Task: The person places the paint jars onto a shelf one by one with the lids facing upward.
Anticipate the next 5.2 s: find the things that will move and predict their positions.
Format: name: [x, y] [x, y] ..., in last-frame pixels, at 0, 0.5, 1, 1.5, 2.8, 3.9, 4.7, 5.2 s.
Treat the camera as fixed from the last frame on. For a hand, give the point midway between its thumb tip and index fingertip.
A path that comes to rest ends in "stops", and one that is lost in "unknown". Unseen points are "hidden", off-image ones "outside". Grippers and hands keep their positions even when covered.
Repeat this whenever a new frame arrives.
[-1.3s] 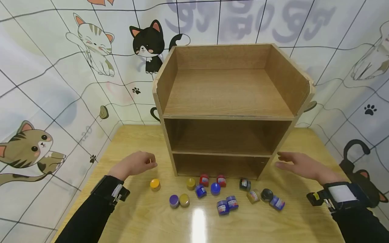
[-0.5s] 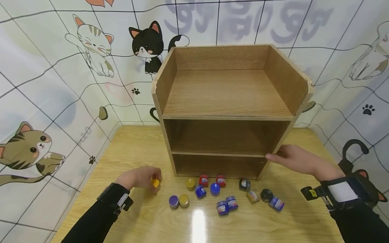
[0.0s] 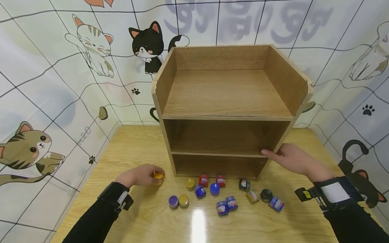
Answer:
bright orange-yellow paint jar: [158, 176] [155, 176] [155, 175] [155, 176] [173, 178] [195, 154] [200, 107] [191, 96]
left hand: [164, 178] [159, 176] [161, 173] [159, 174] [179, 177] [200, 156] [208, 107] [197, 96]

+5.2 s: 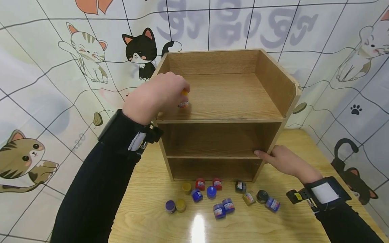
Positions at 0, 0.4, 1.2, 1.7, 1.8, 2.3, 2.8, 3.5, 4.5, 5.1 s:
bright orange-yellow paint jar: [183, 99] [180, 99] hidden hidden hidden hidden [173, 97] stops
left hand: [190, 99] [182, 97] [177, 95] [177, 94] [178, 94] [196, 102] [205, 119] [198, 158] [171, 195] [174, 209]

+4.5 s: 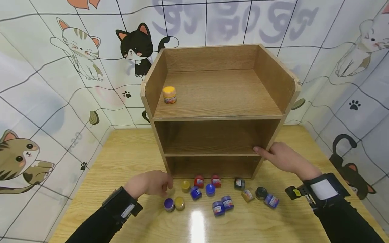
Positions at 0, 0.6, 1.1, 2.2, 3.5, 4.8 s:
purple paint jar: [170, 205] [170, 205] [170, 204] [170, 195] [172, 188] [189, 183]
left hand: [170, 194] [173, 207] [173, 208] [175, 195] [178, 187] [195, 180]

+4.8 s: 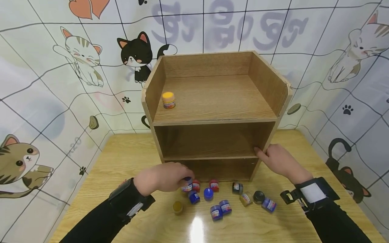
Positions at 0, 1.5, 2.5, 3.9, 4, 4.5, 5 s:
purple paint jar: [187, 184] [199, 126] [187, 99] [183, 99] stops
left hand: [193, 183] [207, 125] [194, 96] [189, 96] [190, 96] [195, 94] [205, 100]

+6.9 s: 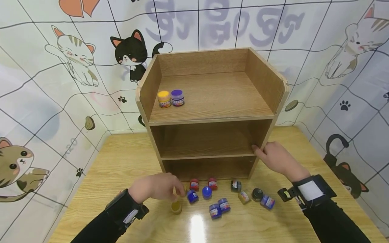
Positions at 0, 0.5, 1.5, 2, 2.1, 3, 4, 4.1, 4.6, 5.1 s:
mustard-yellow paint jar: [176, 207] [176, 207] [171, 201] [168, 202] [170, 201] [169, 199] [169, 200] [170, 199] [172, 197] [176, 196]
left hand: [182, 200] [180, 210] [175, 204] [175, 203] [175, 203] [176, 201] [174, 200] [174, 200] [177, 197] [184, 195]

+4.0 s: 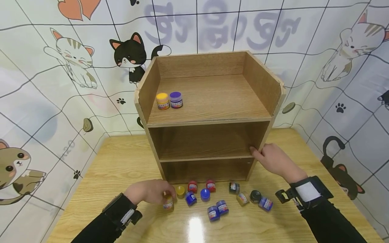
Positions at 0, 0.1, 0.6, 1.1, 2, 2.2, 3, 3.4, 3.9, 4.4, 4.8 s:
mustard-yellow paint jar: [168, 201] [168, 200] [170, 198] [174, 197] [188, 177] [192, 173] [203, 141] [202, 121] [197, 103] [194, 100] [192, 100]
left hand: [172, 202] [172, 201] [175, 199] [182, 197] [194, 180] [198, 174] [211, 138] [210, 119] [204, 101] [201, 99] [198, 97]

